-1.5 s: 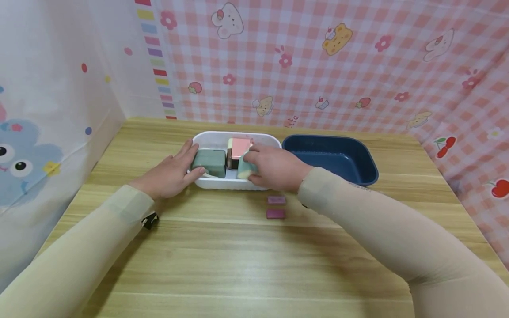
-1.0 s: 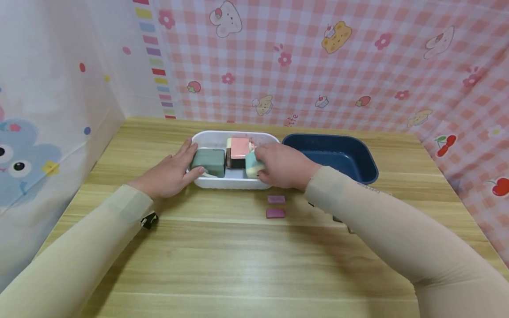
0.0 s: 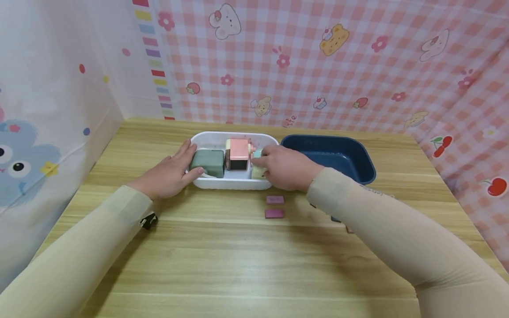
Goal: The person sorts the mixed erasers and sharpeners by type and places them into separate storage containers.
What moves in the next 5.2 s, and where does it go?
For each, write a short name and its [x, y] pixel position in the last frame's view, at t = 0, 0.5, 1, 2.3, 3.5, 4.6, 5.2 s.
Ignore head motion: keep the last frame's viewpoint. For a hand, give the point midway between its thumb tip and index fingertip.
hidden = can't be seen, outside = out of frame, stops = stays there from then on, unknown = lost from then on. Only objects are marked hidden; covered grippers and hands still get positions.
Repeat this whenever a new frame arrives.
right hand: [256, 167] [259, 165] [270, 162] [297, 164] [331, 189] [347, 229] [346, 227]

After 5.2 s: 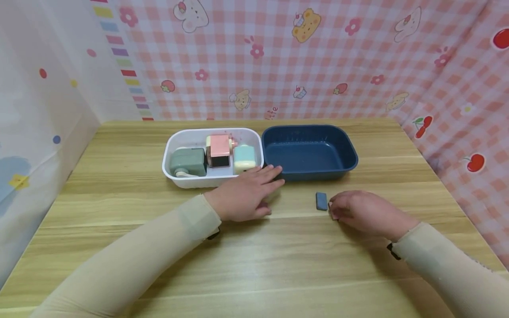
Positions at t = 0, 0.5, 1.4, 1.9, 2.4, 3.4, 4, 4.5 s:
salmon pink eraser: [334, 211] [334, 201] [316, 161] [301, 153] [288, 153] [284, 157] stops
right hand: [329, 216] [328, 206] [311, 170] [297, 162] [286, 161] [282, 163] stops

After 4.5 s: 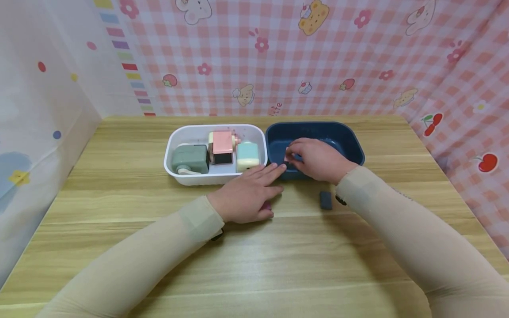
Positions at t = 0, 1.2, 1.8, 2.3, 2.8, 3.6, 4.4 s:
right hand: [285, 161] [285, 161] [286, 157] [287, 155] [285, 154] [290, 151] [350, 181]

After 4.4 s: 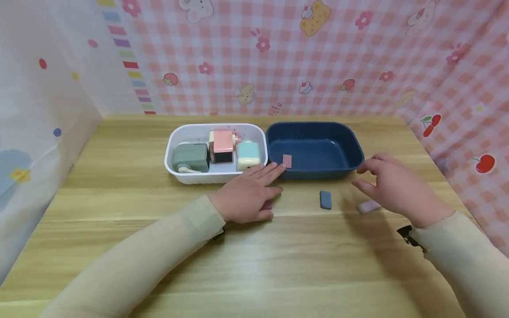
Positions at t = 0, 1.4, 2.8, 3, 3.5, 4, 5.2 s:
white eraser: [368, 207] [366, 206] [343, 181] [342, 179] [339, 177] stops
right hand: [349, 180] [361, 206] [338, 187] [337, 185] [335, 183] stops

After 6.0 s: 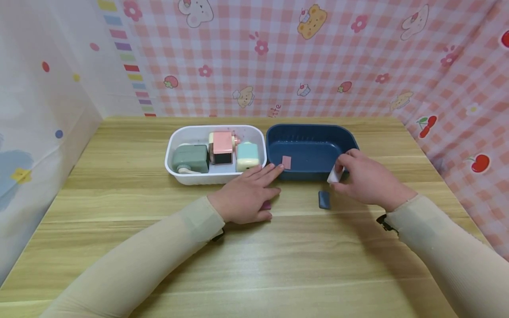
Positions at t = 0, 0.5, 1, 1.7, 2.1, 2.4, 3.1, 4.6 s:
white eraser: [334, 175] [334, 175] [333, 176] [333, 175] [332, 173] [331, 171] [316, 160] [297, 159]
right hand: [330, 181] [329, 181] [329, 181] [329, 181] [328, 179] [327, 177] [312, 163] [292, 158]

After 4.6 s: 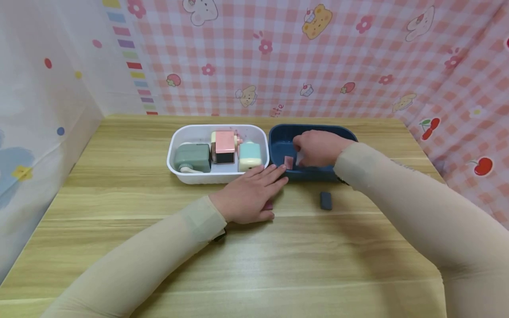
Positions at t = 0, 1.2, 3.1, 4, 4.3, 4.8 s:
dark blue-gray eraser: [326, 201] [326, 200] [330, 178] [331, 165] stops
right hand: [294, 158] [319, 201] [323, 181] [323, 169] stops

